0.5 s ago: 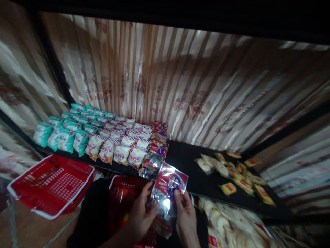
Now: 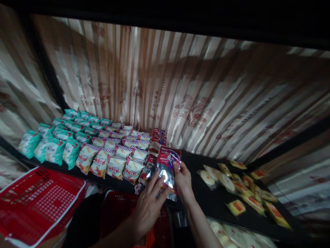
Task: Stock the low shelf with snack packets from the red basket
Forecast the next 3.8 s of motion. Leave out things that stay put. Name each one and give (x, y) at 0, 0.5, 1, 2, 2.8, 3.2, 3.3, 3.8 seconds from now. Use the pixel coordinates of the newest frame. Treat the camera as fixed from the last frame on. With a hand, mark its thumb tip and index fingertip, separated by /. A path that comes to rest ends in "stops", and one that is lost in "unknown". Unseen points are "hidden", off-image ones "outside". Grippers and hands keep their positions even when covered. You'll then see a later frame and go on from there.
red and silver foil snack packet: (167, 169) (159, 155) (157, 151) (156, 152) (157, 153) (157, 150) (158, 152) (161, 153)
left hand: (160, 196)/(170, 188) (160, 168)/(163, 162) (158, 167)/(161, 163) (160, 172)/(160, 164) (155, 161)/(158, 158) (154, 159)/(157, 156) (154, 159)/(157, 157) (159, 150)/(159, 144)
right hand: (174, 162)/(173, 163) (166, 147)/(165, 147) (164, 149)/(166, 145) (152, 146)/(152, 142) (151, 145)/(151, 142) (165, 141)/(162, 138) (173, 148)/(170, 145) (172, 164)/(168, 159)

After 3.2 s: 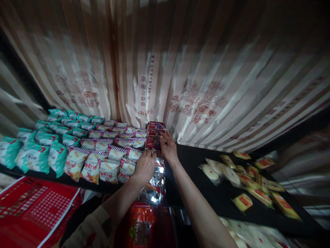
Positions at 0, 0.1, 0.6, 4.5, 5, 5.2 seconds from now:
left hand: (151, 160)/(155, 155) (151, 159)/(155, 156) (157, 148)/(156, 142) (157, 154)/(154, 145) stops
right hand: (162, 138)/(160, 134) (172, 145)/(169, 141) (172, 163)/(167, 157) unknown

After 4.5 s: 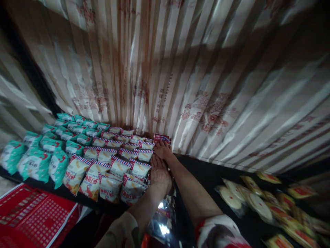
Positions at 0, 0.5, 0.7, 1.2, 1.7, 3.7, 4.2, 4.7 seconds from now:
red and silver foil snack packet: hidden hidden hidden (163, 159) (165, 163) (161, 169) stops

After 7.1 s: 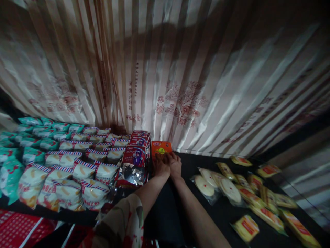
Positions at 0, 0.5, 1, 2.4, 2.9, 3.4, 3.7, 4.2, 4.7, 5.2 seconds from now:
left hand: (165, 163)/(166, 159) (169, 167)/(171, 160) (164, 233)/(167, 214) unknown
right hand: (167, 158)/(165, 154) (168, 165)/(166, 157) (162, 216)/(158, 203) unknown

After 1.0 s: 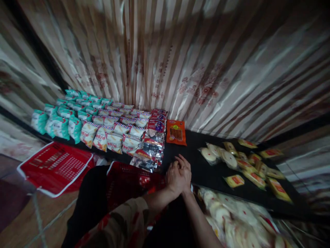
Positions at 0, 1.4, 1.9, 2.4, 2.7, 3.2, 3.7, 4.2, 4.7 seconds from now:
orange snack packet: hidden hidden hidden (138, 196) (128, 196) (113, 205) (128, 209) (171, 194) (186, 157)

